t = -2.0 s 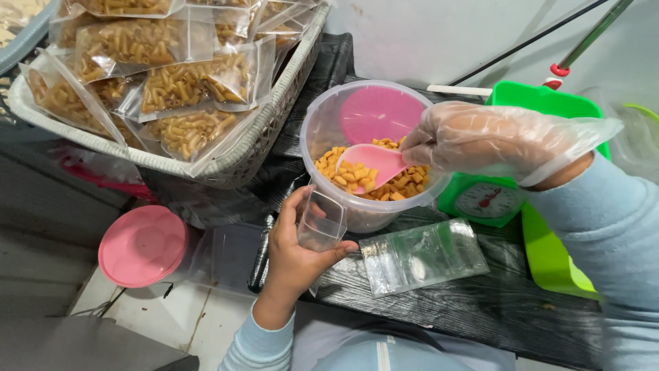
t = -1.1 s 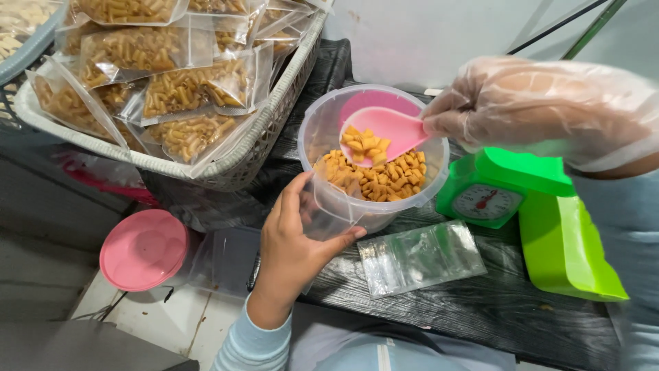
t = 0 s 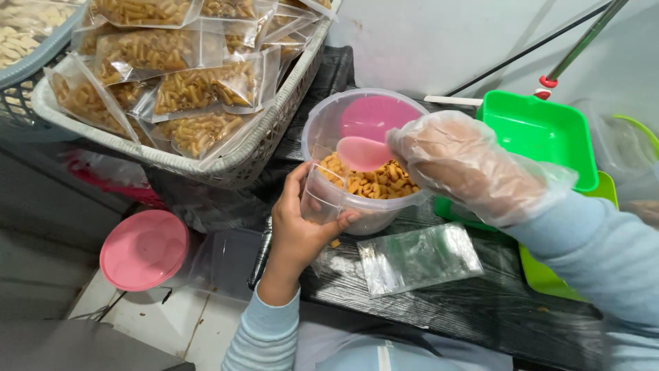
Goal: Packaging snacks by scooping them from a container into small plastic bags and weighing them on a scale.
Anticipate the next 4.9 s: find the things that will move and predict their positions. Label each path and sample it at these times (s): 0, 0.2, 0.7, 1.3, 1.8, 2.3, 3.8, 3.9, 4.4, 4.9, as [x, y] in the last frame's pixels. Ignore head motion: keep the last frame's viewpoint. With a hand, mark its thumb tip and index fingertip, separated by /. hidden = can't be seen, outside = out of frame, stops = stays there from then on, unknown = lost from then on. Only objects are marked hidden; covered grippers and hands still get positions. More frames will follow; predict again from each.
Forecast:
pink plastic scoop: [367, 154] [364, 167] [368, 177] [373, 174] [393, 135] [367, 156] [371, 184] [372, 184] [378, 184] [374, 174]
right hand: [388, 140]/[428, 177] [383, 161]/[416, 178] [389, 173]/[388, 180] [403, 162]/[400, 177] [428, 132]/[424, 143] [431, 142]/[457, 175] [384, 181]/[413, 179] [385, 181]/[412, 179] [389, 174]/[418, 177] [402, 159]/[392, 166]

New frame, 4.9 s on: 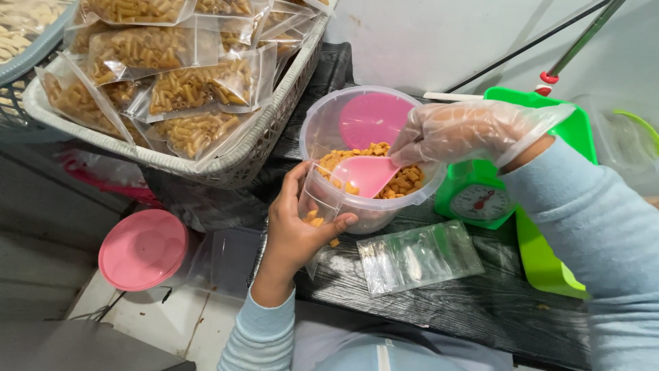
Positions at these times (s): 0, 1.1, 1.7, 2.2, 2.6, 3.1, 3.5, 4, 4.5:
pink plastic scoop: [373, 172] [350, 149] [381, 170] [375, 180] [382, 165] [397, 123] [354, 140] [371, 123] [370, 175]
right hand: [401, 157]/[391, 164] [439, 127]/[444, 125] [420, 152]/[416, 156] [392, 176]/[389, 177] [412, 153]/[400, 158] [434, 115]/[427, 116] [437, 123]/[455, 146] [454, 101]/[438, 101] [387, 165]/[410, 166]

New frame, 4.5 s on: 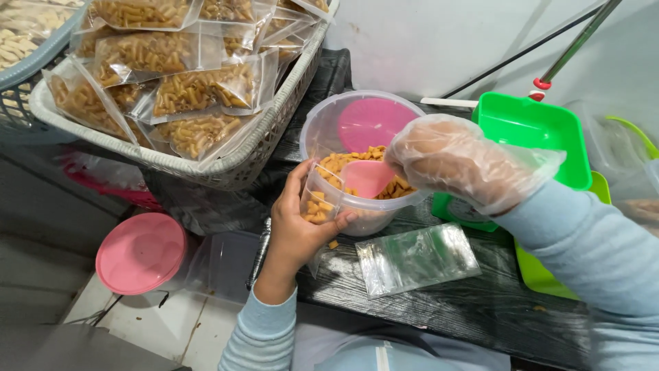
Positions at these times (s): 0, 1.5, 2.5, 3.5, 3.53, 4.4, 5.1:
pink plastic scoop: [371, 176] [377, 169] [336, 146] [363, 178] [364, 178] [388, 141] [368, 128]
small clear zip bag: [320, 200] [321, 200] [324, 200] [313, 200] [314, 200] [319, 198] [308, 210]
left hand: [360, 218]/[318, 159] [360, 218]/[317, 160] [353, 217]/[313, 165] [351, 218]/[318, 162] [350, 218]/[317, 161] [354, 220]/[317, 161] [340, 234]/[312, 166]
right hand: [387, 167]/[409, 167] [410, 152]/[399, 160] [418, 132]/[402, 110] [388, 166]/[412, 168] [387, 167]/[411, 169] [421, 139]/[412, 140] [420, 132]/[433, 129]

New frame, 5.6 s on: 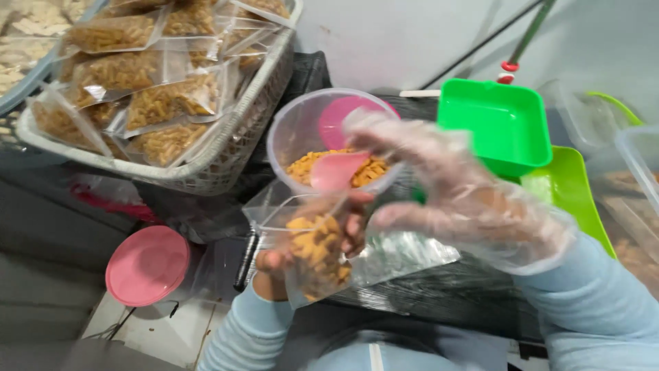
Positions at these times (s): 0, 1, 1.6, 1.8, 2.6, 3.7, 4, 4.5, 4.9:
pink plastic scoop: [342, 168] [353, 158] stops
small clear zip bag: [311, 245] [506, 124] [506, 124] [506, 124] [540, 96] [397, 276] [398, 276] [398, 278] [413, 277]
left hand: [281, 258]/[362, 194] [344, 270]/[381, 230] [322, 259]/[347, 240] [319, 259]/[343, 240] [321, 265]/[345, 243] [399, 271]/[399, 268] [397, 271]/[398, 269] [396, 271]/[395, 271] [377, 274]/[397, 273]
right hand: [369, 217]/[351, 133] [566, 121]/[615, 92] [574, 197]/[599, 179] [578, 184]/[599, 163] [610, 74]/[648, 41] [416, 275]/[415, 253] [413, 276]/[413, 257] [407, 275]/[412, 260] [442, 278]/[439, 269]

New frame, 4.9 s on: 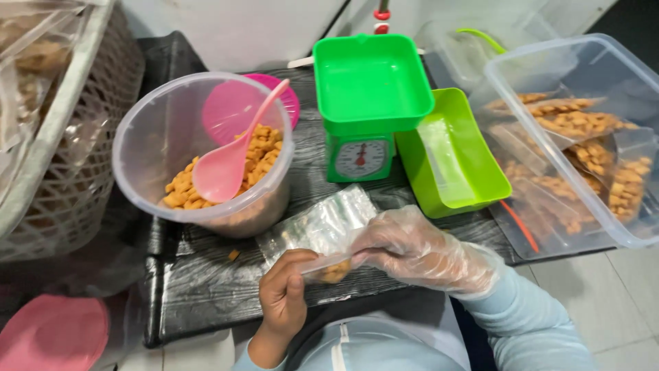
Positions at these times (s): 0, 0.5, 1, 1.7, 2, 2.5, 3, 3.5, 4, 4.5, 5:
small clear zip bag: [332, 268] [651, 97] [629, 187] hidden hidden hidden hidden hidden hidden hidden hidden
small clear zip bag: hidden hidden [329, 226] [335, 225] [338, 225] [342, 243] [341, 250] [335, 251] [348, 257] [319, 247] [301, 270]
stack of empty clear bags: [317, 227] [317, 227] [317, 227] [317, 227] [317, 227] [330, 216] stops
left hand: [294, 278]/[319, 264] [292, 266]/[309, 254] [318, 259]/[313, 236] [341, 262]/[319, 198] [340, 268]/[321, 198] [348, 288]/[315, 215] [367, 276]/[317, 207] [352, 275]/[328, 214] [361, 286]/[354, 222] [314, 261]/[298, 223] [322, 294]/[286, 233]
right hand: [358, 260]/[354, 251] [652, 174]/outside [386, 220]/[383, 199] [354, 217]/[353, 188] [357, 214]/[356, 186] [374, 220]/[361, 202] [353, 241]/[338, 225] [340, 259]/[343, 265] [348, 274]/[348, 235] [360, 269]/[329, 237] [332, 269]/[309, 260]

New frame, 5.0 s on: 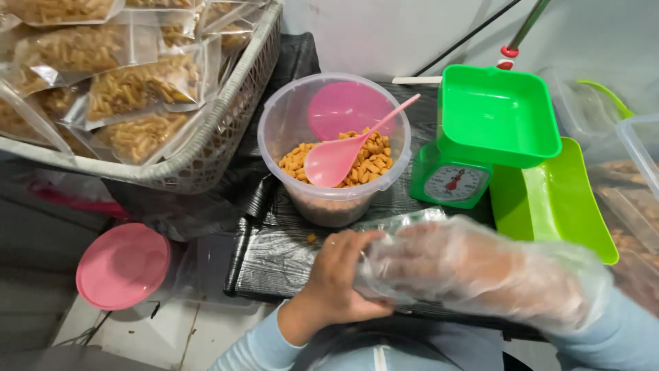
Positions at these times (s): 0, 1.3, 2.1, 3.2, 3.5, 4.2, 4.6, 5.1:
pink plastic scoop: [348, 150] [326, 154] [336, 149] [304, 158] [318, 114] [344, 160] [347, 161] [343, 167]
small clear zip bag: [379, 273] [292, 246] [295, 236] [301, 202] [297, 205] stops
left hand: [396, 302]/[379, 235] [317, 265]/[282, 209] [321, 255]/[283, 194] [329, 217]/[280, 157] [324, 216]/[283, 157] [326, 222]/[285, 158] stops
right hand: [405, 282]/[383, 266] [351, 146]/[348, 149] [356, 140]/[372, 155] [352, 160]/[363, 134] [370, 109]/[362, 70] [350, 145]/[380, 146] [363, 156]/[396, 152] [363, 161]/[379, 169]

